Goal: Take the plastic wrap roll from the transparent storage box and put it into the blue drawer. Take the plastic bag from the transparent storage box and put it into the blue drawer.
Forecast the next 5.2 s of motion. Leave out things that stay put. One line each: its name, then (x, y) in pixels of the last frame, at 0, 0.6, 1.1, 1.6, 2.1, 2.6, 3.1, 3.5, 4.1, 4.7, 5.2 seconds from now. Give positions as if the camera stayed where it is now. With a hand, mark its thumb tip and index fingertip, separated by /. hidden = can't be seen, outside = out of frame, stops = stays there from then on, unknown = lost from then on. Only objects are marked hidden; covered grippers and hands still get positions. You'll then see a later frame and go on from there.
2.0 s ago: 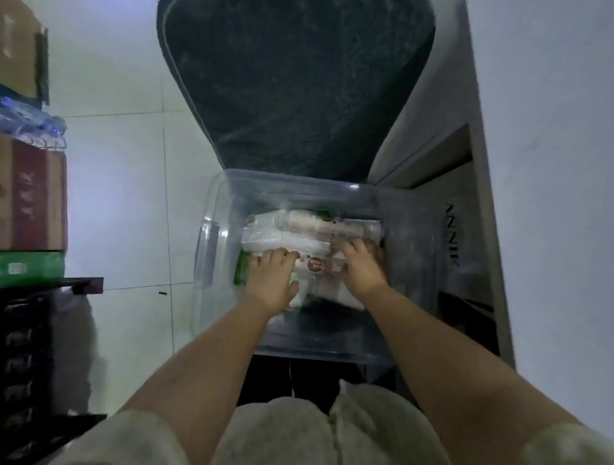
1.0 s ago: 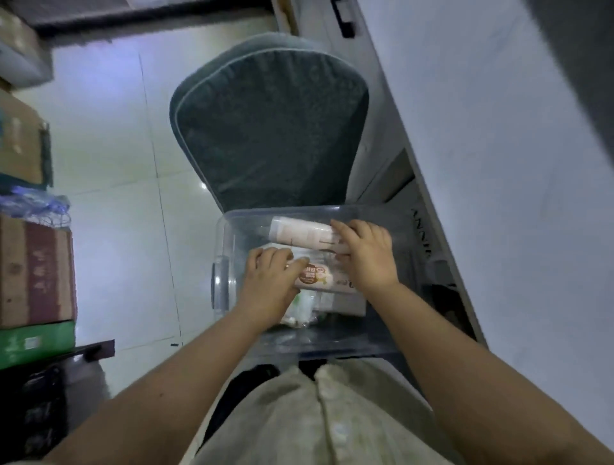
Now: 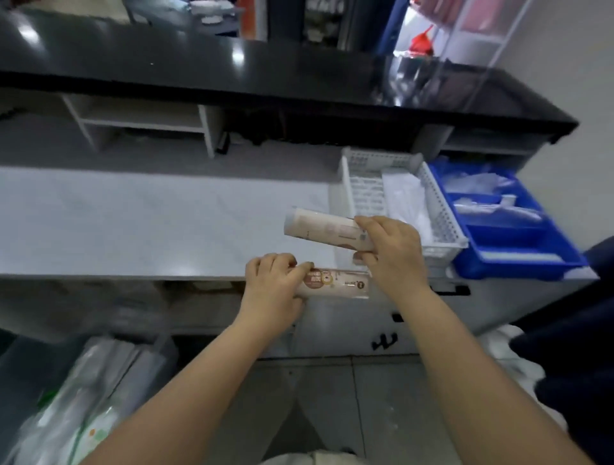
cream-labelled plastic wrap roll: (340, 231) (549, 211) (511, 225) (517, 232) (523, 232) (523, 232) hidden hidden hidden hidden hidden
plastic wrap roll with brown logo: (319, 282) (456, 224) (479, 181) (488, 206) (478, 204) (481, 206) (479, 207) (534, 239) (513, 255) hidden hidden
unlabelled clear cling film roll: (520, 257) (520, 257) (520, 257) (520, 257) (520, 257) (529, 253) (547, 225) (587, 200) (526, 238) (520, 241) (520, 241)
left hand: (299, 303)/(305, 268) (443, 240)/(447, 213) (466, 193)/(470, 170) (482, 218)/(482, 194) (474, 217)/(471, 194) (475, 217)/(473, 194) (473, 220)/(472, 196) (534, 250)/(524, 223) (488, 228)/(483, 211) (391, 272)/(379, 254) (128, 460)/(91, 451)
right hand: (357, 255)/(360, 220) (555, 235)/(568, 206) (521, 242)/(516, 217) (523, 247)/(511, 237) (502, 256)/(487, 243) (514, 256)/(501, 243) (533, 241)/(527, 216) (570, 207)/(567, 182) (514, 245)/(503, 222) (416, 257)/(402, 244) (172, 397)/(134, 394)

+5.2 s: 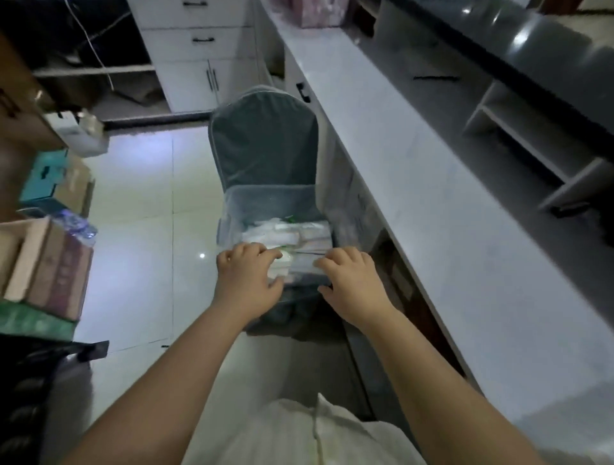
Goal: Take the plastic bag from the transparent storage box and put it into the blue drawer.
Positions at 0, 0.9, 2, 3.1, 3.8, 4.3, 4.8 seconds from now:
banded bundle of clear plastic bags: (286, 233) (286, 233) (288, 190) (520, 413) outside hidden hidden
left hand: (280, 276)/(280, 253) (271, 237)/(271, 222) (259, 205)/(275, 195) (487, 389)/(532, 392) outside outside outside
right hand: (320, 285)/(315, 259) (303, 223)/(298, 218) (313, 196)/(302, 185) (544, 428)/(542, 416) outside outside outside

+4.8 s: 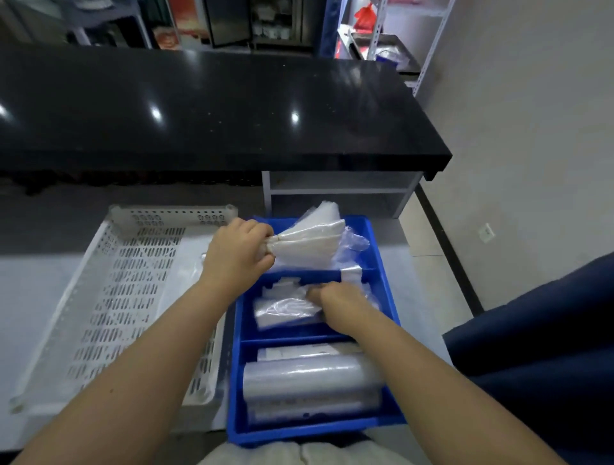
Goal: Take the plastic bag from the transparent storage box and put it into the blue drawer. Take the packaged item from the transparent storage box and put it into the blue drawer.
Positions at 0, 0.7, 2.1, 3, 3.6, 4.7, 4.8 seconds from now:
banded bundle of clear plastic bags: (288, 244) (342, 233) (304, 350) (304, 350) hidden hidden hidden
loose folded clear plastic bags: (309, 304) (372, 282) (342, 244) (314, 307) (285, 313) hidden hidden
left hand: (269, 254)/(267, 236) (301, 237)/(300, 222) (244, 232)/(240, 203) (295, 321)/(295, 295) (267, 301)/(264, 284) outside outside
right hand: (319, 306)/(306, 299) (406, 276)/(387, 270) (376, 240)/(369, 235) (330, 301)/(332, 302) (281, 299)/(275, 285) outside outside

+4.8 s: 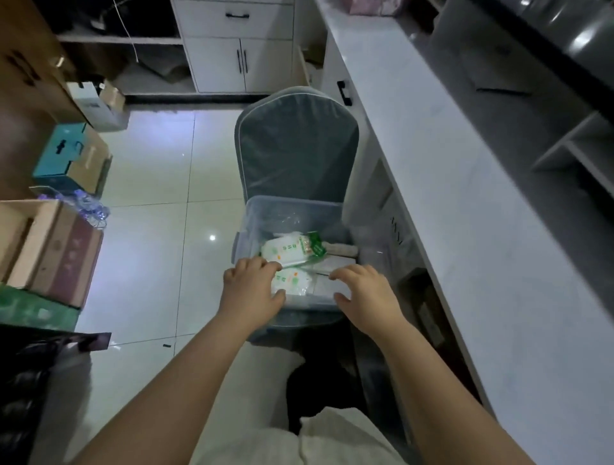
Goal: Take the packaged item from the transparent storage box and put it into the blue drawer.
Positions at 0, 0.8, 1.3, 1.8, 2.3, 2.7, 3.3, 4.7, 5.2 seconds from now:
green and white plastic packets: (293, 252) (293, 252) (296, 256) (297, 261) (318, 227) (333, 210) (401, 301) hidden hidden
left hand: (282, 289)/(280, 265) (285, 252)/(284, 242) (290, 259)/(287, 239) (291, 246)/(289, 240) (298, 214)/(304, 206) (318, 203)/(326, 195) (387, 300)/(418, 294) unknown
right hand: (336, 293)/(330, 274) (307, 267)/(306, 257) (305, 277)/(303, 269) (307, 277)/(310, 276) (350, 259)/(342, 255) (348, 227)/(346, 220) (415, 331)/(421, 318) unknown

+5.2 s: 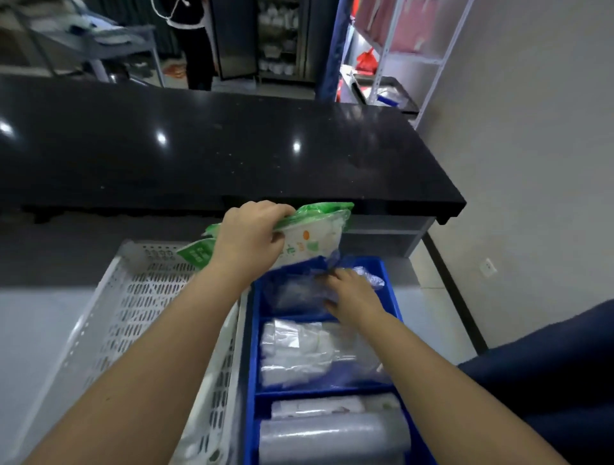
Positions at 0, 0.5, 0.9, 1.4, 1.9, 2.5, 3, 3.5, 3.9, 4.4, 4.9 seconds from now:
green and white plastic packets: (286, 237) (290, 237) (324, 235) (333, 276) (338, 269) (324, 272) (321, 266) (321, 266) (321, 266) (321, 266) hidden
crumpled clear plastic gloves: (312, 290) (313, 296) (349, 295) (383, 316) (375, 302) (364, 296) (327, 292) (335, 298) (331, 300) (354, 313) hidden
left hand: (277, 232)/(289, 207) (276, 237)/(282, 210) (317, 224)/(327, 198) (328, 258)/(340, 237) (332, 260)/(346, 239) (311, 250)/(320, 225) (301, 305)/(303, 287) (314, 316)/(313, 302) (316, 314)/(310, 306) (149, 342)/(141, 322) outside
right hand: (326, 300)/(318, 274) (325, 298)/(312, 297) (361, 299)/(350, 288) (400, 335)/(388, 321) (384, 314)/(374, 306) (369, 301)/(358, 292) (328, 298)/(314, 279) (337, 301)/(328, 301) (335, 307)/(330, 304) (196, 329)/(175, 305) outside

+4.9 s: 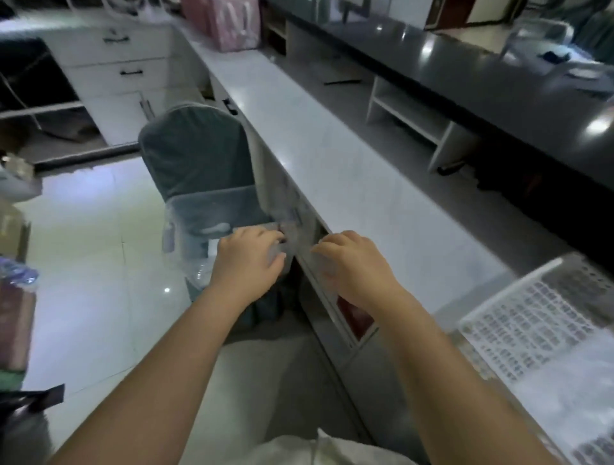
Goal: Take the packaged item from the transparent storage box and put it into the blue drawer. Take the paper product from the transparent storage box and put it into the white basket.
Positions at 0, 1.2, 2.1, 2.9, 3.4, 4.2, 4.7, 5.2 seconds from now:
white folded bundle with rubber band: hidden (240, 228) (245, 231) (223, 146) (252, 115) (475, 280) (579, 309) (566, 321)
white folded bundle with rubber band: hidden (240, 243) (250, 245) (246, 196) (267, 150) (502, 295) outside (587, 327)
left hand: (281, 253)/(281, 235) (225, 241)/(225, 235) (235, 238)/(236, 237) (205, 154)/(203, 149) (228, 125)/(229, 123) (439, 294)/(441, 277) (555, 297)/(560, 304) (563, 304)/(544, 297)
right hand: (324, 270)/(316, 252) (246, 245)/(243, 241) (247, 249)/(243, 248) (253, 202)/(251, 198) (270, 158)/(278, 157) (462, 301)/(504, 298) (595, 319)/outside (574, 332)/(581, 329)

